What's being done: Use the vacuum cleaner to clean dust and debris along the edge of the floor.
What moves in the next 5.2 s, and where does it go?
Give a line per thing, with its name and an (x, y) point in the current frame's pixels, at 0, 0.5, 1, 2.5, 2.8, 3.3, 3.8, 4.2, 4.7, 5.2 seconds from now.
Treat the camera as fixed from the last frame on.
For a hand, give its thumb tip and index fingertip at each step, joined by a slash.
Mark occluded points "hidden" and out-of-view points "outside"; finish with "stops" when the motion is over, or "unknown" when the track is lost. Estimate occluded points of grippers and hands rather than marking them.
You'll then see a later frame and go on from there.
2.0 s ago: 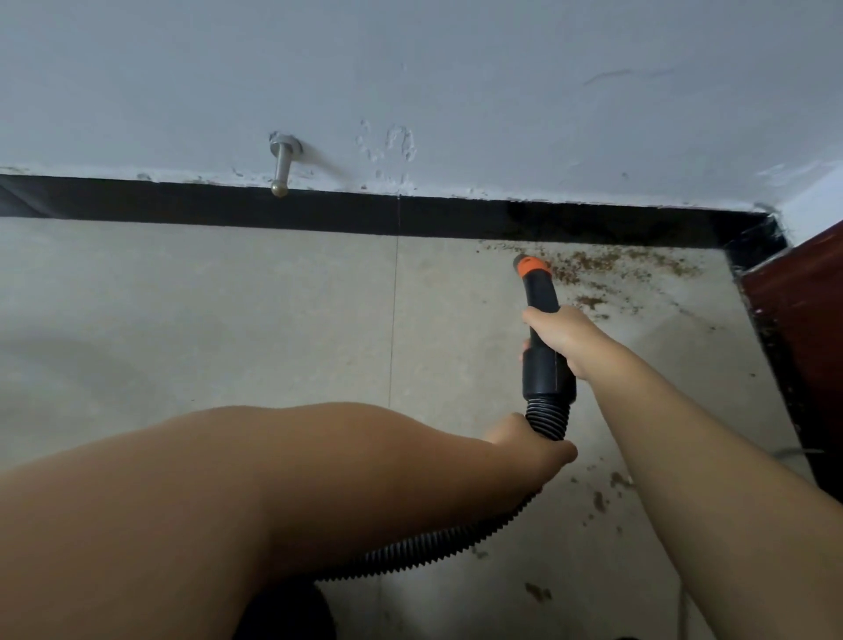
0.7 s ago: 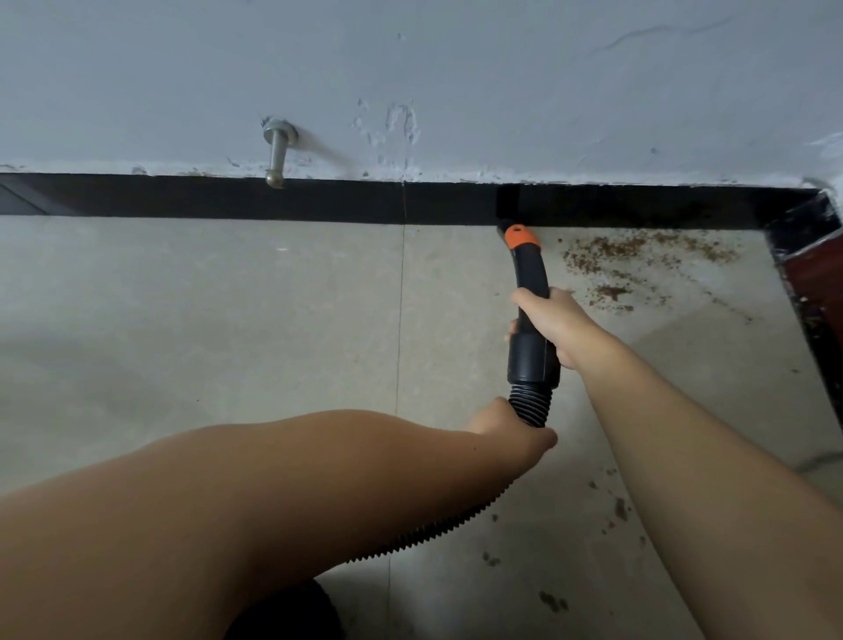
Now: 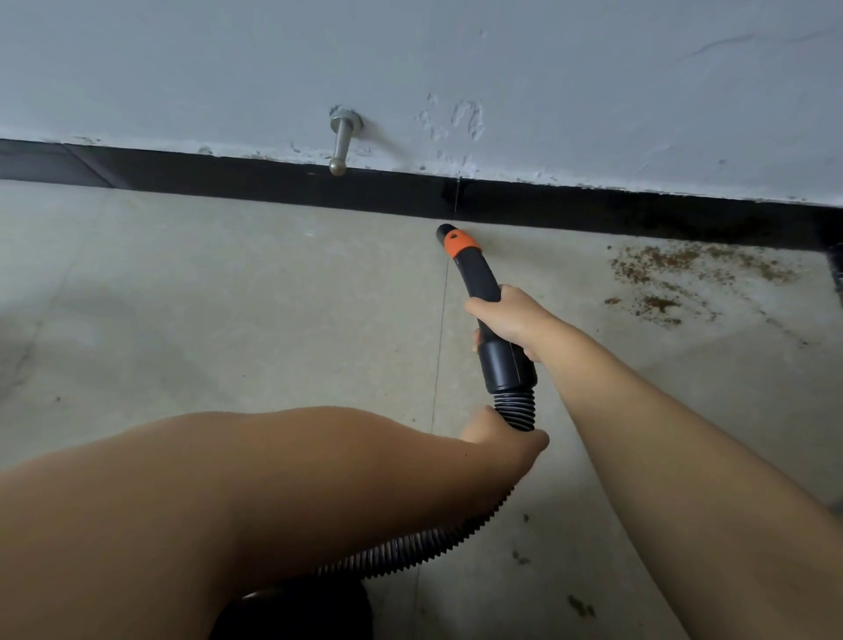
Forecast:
black vacuum hose with orange-collared nozzle: (508, 372) (617, 510) (645, 472) (740, 462) (751, 448) (701, 425) (724, 418) (710, 416) (726, 405) (730, 402)
left hand: (533, 437)/(517, 431) (641, 607)/(623, 599) (672, 565)/(653, 562) (770, 556)/(752, 551) (780, 536)/(758, 533) (728, 512)/(711, 505) (746, 505)/(729, 497) (739, 505)/(722, 499) (753, 488)/(733, 482) (753, 486)/(734, 481)
right hand: (470, 308)/(475, 306) (579, 415)/(587, 416) (614, 383)/(617, 387) (696, 377)/(698, 381) (715, 366)/(710, 370) (666, 346)/(665, 348) (689, 337)/(691, 343) (672, 338)/(671, 341) (693, 327)/(692, 332) (696, 329)/(698, 332)

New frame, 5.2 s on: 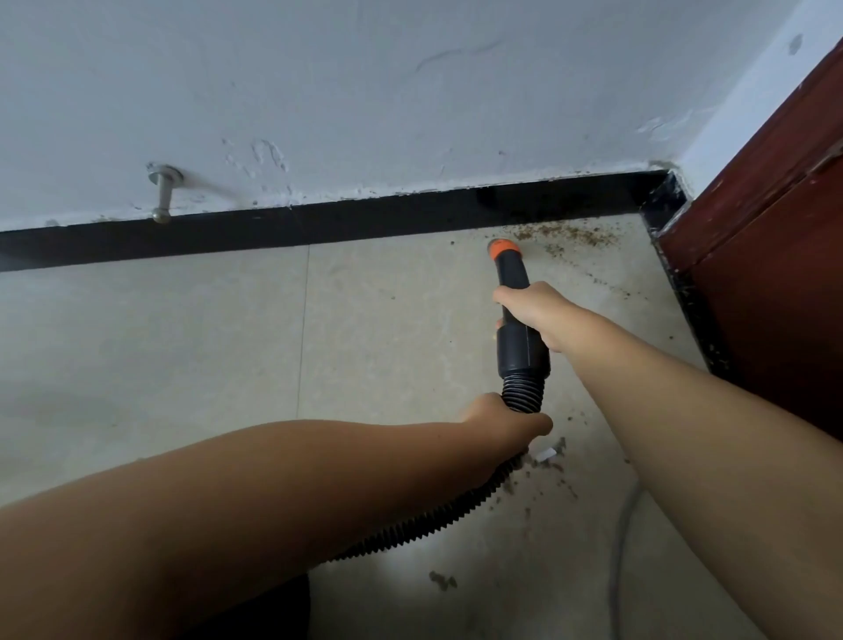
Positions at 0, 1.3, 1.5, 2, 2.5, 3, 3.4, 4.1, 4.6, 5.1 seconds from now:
black vacuum hose with orange-collared nozzle: (523, 358) (532, 340) (515, 346) (482, 363) (557, 458) (659, 417) (595, 453) (620, 407) (590, 399) (629, 371)
left hand: (540, 427)/(526, 427) (542, 404)/(524, 400) (528, 408)/(513, 404) (508, 428)/(495, 427) (577, 547)/(559, 544) (667, 494)/(648, 492) (614, 541)/(596, 537) (629, 480)/(612, 476) (607, 478)/(591, 476) (640, 437)/(621, 434)
right hand: (494, 299)/(502, 302) (517, 284)/(522, 289) (493, 290)/(498, 292) (443, 308)/(450, 310) (521, 379)/(528, 387) (640, 342)/(646, 350) (561, 373)/(566, 379) (598, 336)/(602, 344) (559, 332)/(566, 338) (603, 306)/(609, 313)

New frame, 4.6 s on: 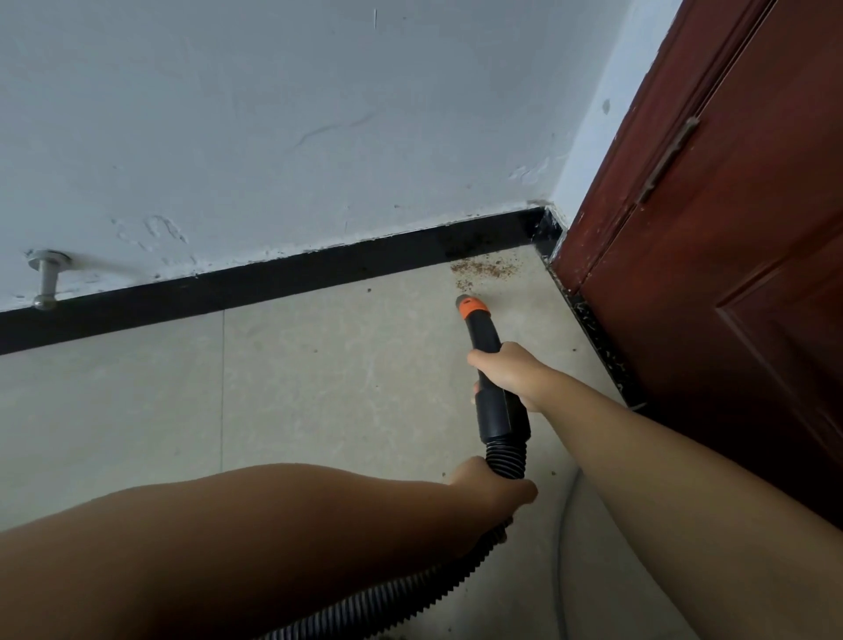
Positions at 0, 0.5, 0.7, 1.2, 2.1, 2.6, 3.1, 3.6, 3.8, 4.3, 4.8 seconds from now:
black vacuum hose with orange-collared nozzle: (502, 421) (534, 388) (493, 406) (530, 382) (480, 376) (538, 346) (475, 387) (535, 353) (533, 340) (492, 368) (522, 367)
left hand: (526, 494)/(511, 495) (550, 449)/(534, 449) (513, 473)/(499, 472) (546, 444)/(531, 445) (498, 438)/(485, 437) (549, 397)/(533, 399) (497, 449)/(486, 448) (547, 407)/(534, 408) (541, 391)/(528, 390) (506, 425)/(495, 423) (545, 421)/(532, 424)
right hand: (469, 362)/(476, 366) (505, 332)/(512, 337) (462, 348)/(467, 353) (504, 326)/(510, 333) (452, 323)/(459, 326) (519, 295)/(527, 300) (445, 333)/(450, 336) (514, 302)/(520, 308) (517, 291)/(523, 296) (469, 317)/(474, 319) (489, 314)/(496, 320)

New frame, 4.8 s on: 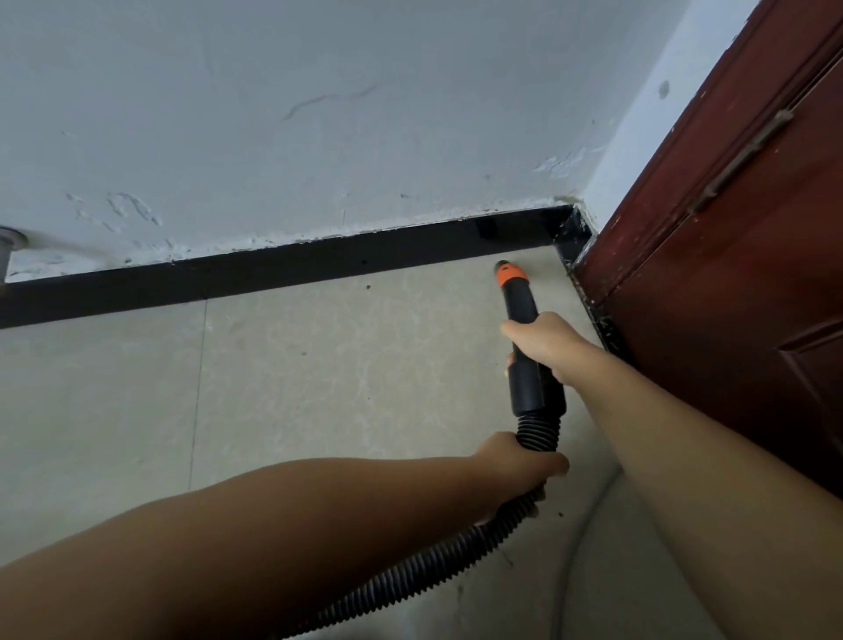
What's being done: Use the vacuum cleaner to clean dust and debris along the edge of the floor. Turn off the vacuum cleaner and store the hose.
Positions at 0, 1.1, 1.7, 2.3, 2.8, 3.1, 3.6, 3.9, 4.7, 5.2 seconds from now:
black vacuum hose with orange-collared nozzle: (536, 396) (526, 470) (383, 427) (329, 412) hidden hidden hidden hidden hidden hidden
left hand: (559, 466)/(544, 469) (545, 560)/(528, 557) (392, 499)/(377, 492) (367, 501)/(350, 491) unknown
right hand: (501, 329)/(508, 336) (492, 389)/(499, 395) (363, 360)/(372, 358) (260, 343)/(273, 331) unknown

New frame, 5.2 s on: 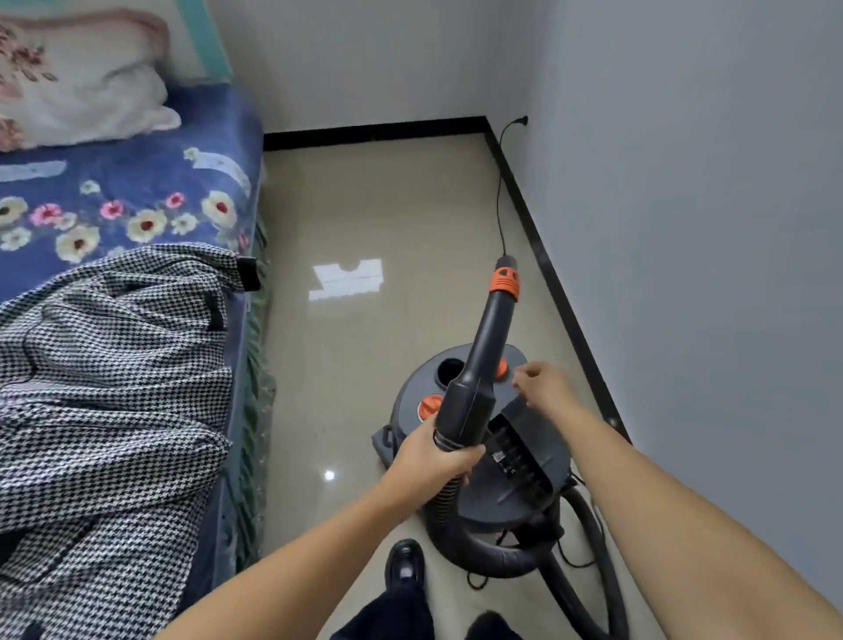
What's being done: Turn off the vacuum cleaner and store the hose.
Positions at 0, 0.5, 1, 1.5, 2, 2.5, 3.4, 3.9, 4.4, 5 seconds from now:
black vacuum hose with orange-collared nozzle: (464, 417) (448, 420) (490, 427) (833, 480) outside (572, 229) (442, 349) (503, 617) (538, 565) (546, 536)
left hand: (482, 452)/(471, 435) (464, 442)/(453, 451) (514, 456)/(500, 459) (826, 538)/(802, 491) (655, 361)/(653, 346) (512, 235)/(516, 217) (347, 384)/(350, 370) (408, 605)/(414, 538) (509, 605)/(491, 561) (529, 553)/(502, 549)
right hand: (517, 371)/(508, 381) (491, 367)/(498, 364) (525, 364)/(514, 360) (794, 370)/(789, 359) outside (611, 224)/(600, 230) (545, 318)/(525, 322) (595, 542)/(581, 546) (616, 499)/(611, 512) (579, 485)/(568, 490)

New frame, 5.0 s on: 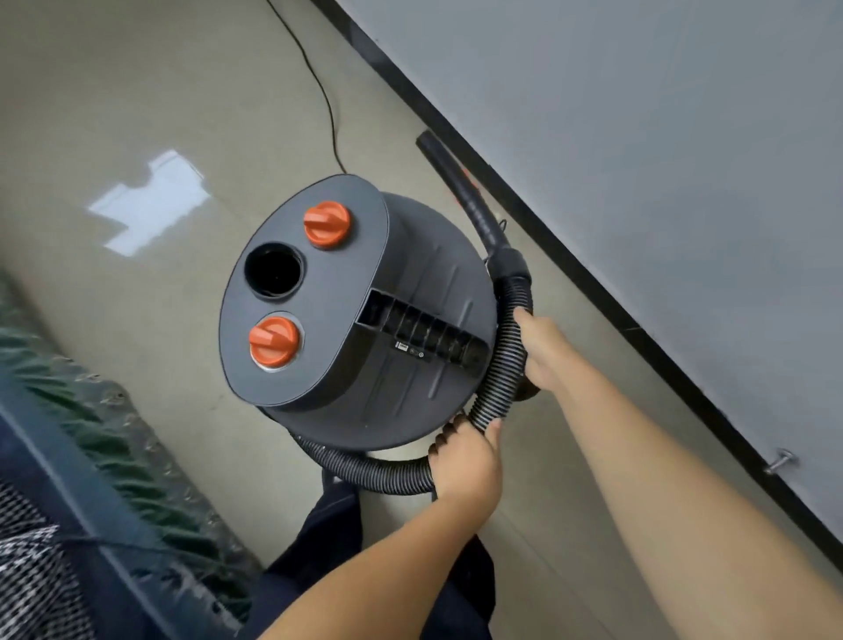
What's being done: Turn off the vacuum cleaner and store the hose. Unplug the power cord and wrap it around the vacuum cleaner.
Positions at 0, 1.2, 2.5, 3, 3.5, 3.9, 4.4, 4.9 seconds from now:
black vacuum hose with orange-collared nozzle: (502, 380) (480, 357) outside outside hidden hidden hidden hidden
left hand: (492, 419)/(463, 427) (483, 364)/(499, 378) outside outside outside outside outside outside
right hand: (514, 310)/(504, 320) (483, 319)/(488, 339) outside outside outside outside outside outside

